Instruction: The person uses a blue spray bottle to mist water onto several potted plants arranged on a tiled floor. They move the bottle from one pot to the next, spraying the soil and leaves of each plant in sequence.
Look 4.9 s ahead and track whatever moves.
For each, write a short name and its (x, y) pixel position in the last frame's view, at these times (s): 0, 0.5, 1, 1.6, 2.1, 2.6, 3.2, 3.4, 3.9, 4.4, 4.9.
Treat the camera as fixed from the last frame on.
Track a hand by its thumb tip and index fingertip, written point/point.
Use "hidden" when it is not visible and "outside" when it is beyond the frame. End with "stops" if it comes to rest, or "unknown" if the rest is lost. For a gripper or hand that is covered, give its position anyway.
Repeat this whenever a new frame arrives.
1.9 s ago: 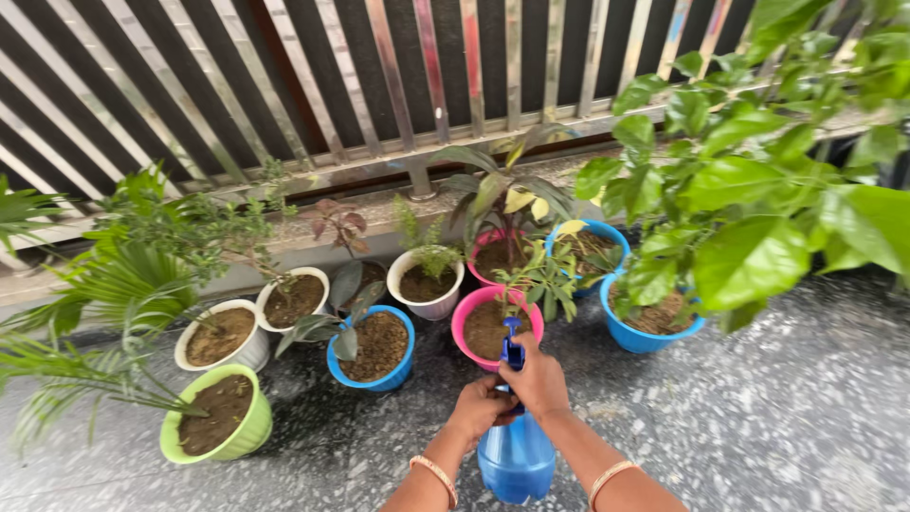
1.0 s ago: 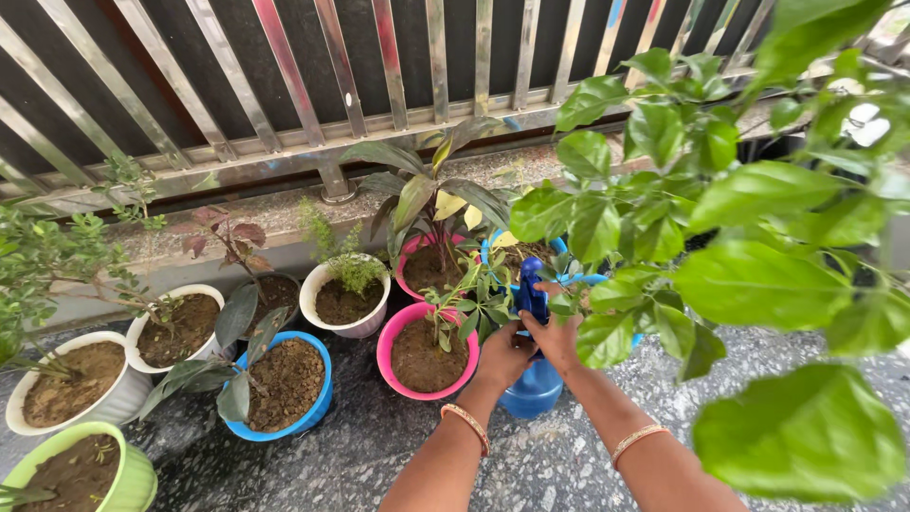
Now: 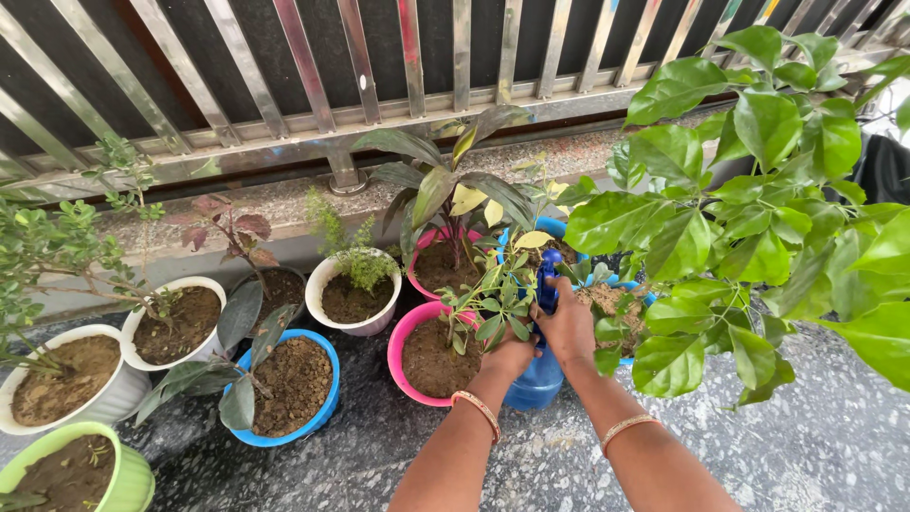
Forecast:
left hand: (534, 335)/(537, 320) (538, 333)/(539, 322) (540, 334)/(541, 324) (529, 334)/(529, 326) (528, 330)/(529, 333) (529, 331)/(530, 335) (535, 340)/(536, 335) (539, 337)/(538, 331) (552, 342)/(550, 337) (547, 342)/(540, 315) (542, 329)/(527, 309)
right hand: (533, 307)/(551, 284) (529, 306)/(545, 287) (532, 303)/(546, 284) (522, 306)/(540, 286) (522, 312)/(543, 286) (524, 313)/(540, 291) (532, 310)/(549, 281) (528, 307)/(540, 288) (521, 308)/(514, 270) (512, 308)/(509, 273) (503, 307)/(503, 277)

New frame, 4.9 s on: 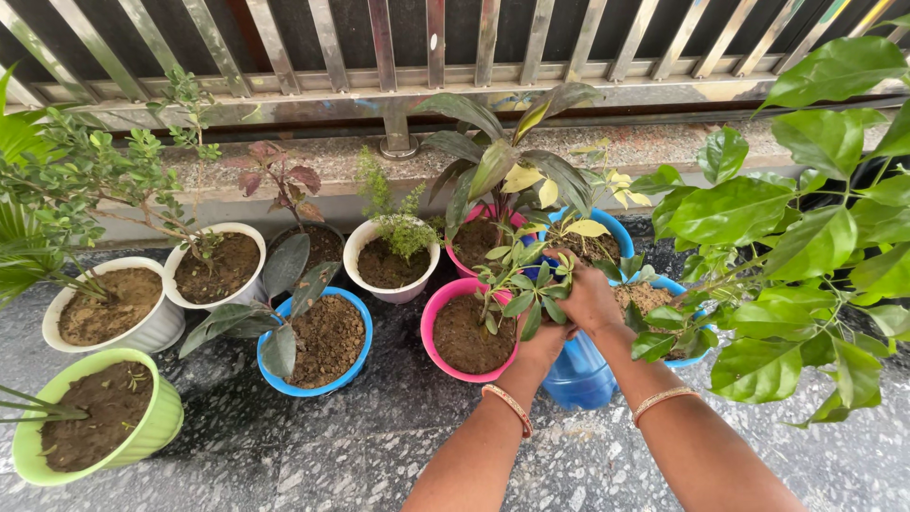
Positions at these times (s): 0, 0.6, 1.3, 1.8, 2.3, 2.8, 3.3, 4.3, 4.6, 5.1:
blue spray bottle: (576, 354) (572, 357) (589, 399) stops
left hand: (584, 312)/(570, 291) (580, 321)/(565, 291) (606, 322)/(606, 343) (618, 321)/(607, 344) (611, 321)/(606, 340) (615, 321)/(609, 342) (611, 327)/(608, 340) (613, 324)/(606, 346) stops
right hand: (547, 287)/(550, 256) (551, 287)/(555, 264) (620, 354)/(621, 327) (628, 363)/(620, 354) (621, 360)/(612, 355) (622, 362)/(614, 353) (621, 361)/(614, 351) (617, 361)/(609, 353) stops

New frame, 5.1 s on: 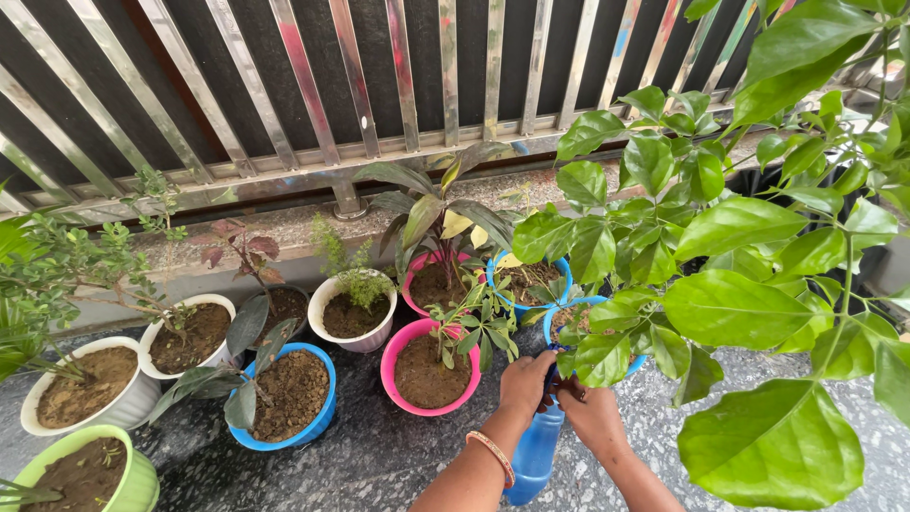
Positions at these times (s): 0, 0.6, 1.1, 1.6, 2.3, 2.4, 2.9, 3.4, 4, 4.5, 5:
blue spray bottle: (542, 430) (541, 429) (551, 439) (553, 437) (573, 418) (576, 418) (515, 432) (469, 439) (535, 417) (526, 414) (537, 409)
left hand: (551, 356)/(550, 378) (557, 359)/(554, 372) (567, 345)/(569, 364) (569, 336)/(568, 355) (585, 333)/(588, 349) (586, 331)/(590, 352) (535, 330)/(534, 359) (484, 330)/(482, 363) (549, 318)/(551, 348) (547, 350)/(549, 364) (537, 329)/(561, 370)
right hand: (561, 390)/(555, 384) (568, 390)/(562, 378) (579, 412)/(583, 374) (571, 405)/(576, 355) (594, 384)/(595, 347) (601, 388)/(609, 350) (568, 398)/(567, 351) (543, 426)/(535, 393) (583, 268)/(573, 244) (563, 386)/(558, 342) (562, 370)/(551, 340)

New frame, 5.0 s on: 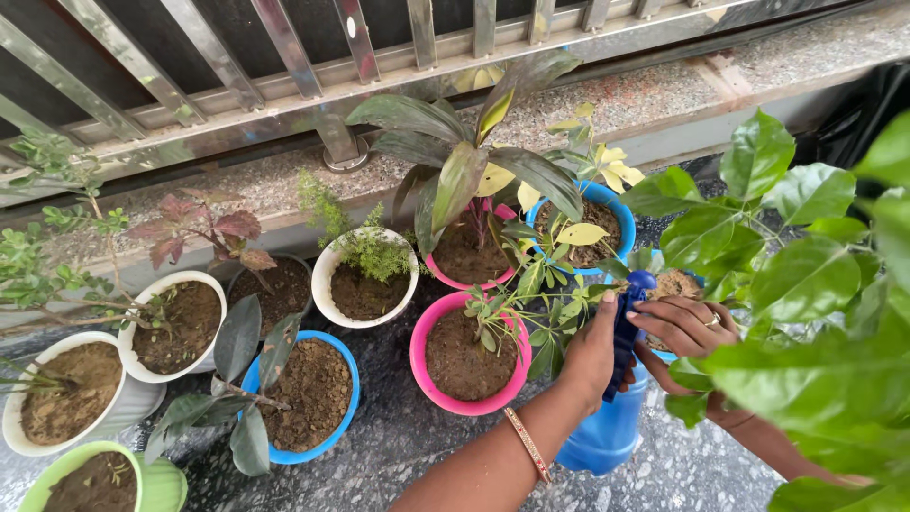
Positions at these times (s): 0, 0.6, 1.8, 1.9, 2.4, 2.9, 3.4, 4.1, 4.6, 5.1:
blue spray bottle: (611, 395) (600, 381) (589, 354) (590, 355) (589, 353) (592, 349) (590, 356) (586, 379) (612, 415) (603, 433)
left hand: (606, 295)/(633, 341) (592, 295)/(618, 329) (595, 325)/(601, 319) (593, 329)/(599, 318) (588, 338)/(580, 300) (587, 335)/(584, 305) (580, 347)/(578, 319) (583, 359)/(577, 316) (639, 375)/(628, 351) (646, 376)/(635, 353)
right hand: (642, 347)/(634, 316) (627, 339)/(614, 312) (610, 296)/(591, 276) (608, 298)/(590, 277) (601, 296)/(580, 275) (597, 295)/(578, 273) (601, 302)/(579, 278) (617, 331)/(611, 294) (608, 310)/(599, 304) (634, 324)/(621, 320)

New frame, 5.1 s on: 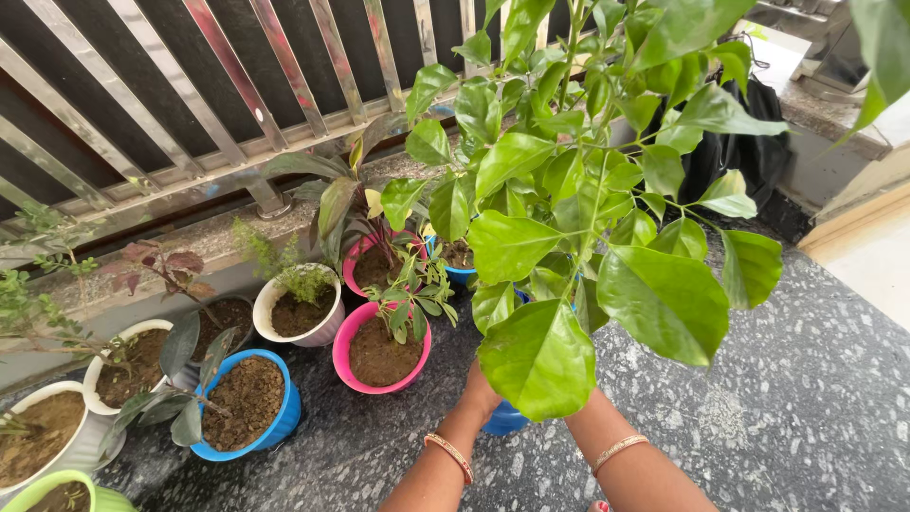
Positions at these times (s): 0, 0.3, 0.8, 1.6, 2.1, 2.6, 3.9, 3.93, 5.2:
blue spray bottle: (506, 417) (507, 407) (506, 390) (502, 387) (499, 388) stops
left hand: (522, 356)/(519, 342) (519, 358)/(515, 336) (499, 358)/(497, 333) (492, 359)/(490, 338) (493, 361)/(488, 338) (487, 360)/(488, 339) stops
right hand: (522, 322)/(518, 323) (529, 321)/(524, 321) (524, 312)/(521, 311) (503, 311)/(493, 329) (504, 318)/(491, 335) (495, 318)/(495, 332) (506, 314)/(502, 331) (504, 314)/(502, 331) (494, 314)/(494, 332)

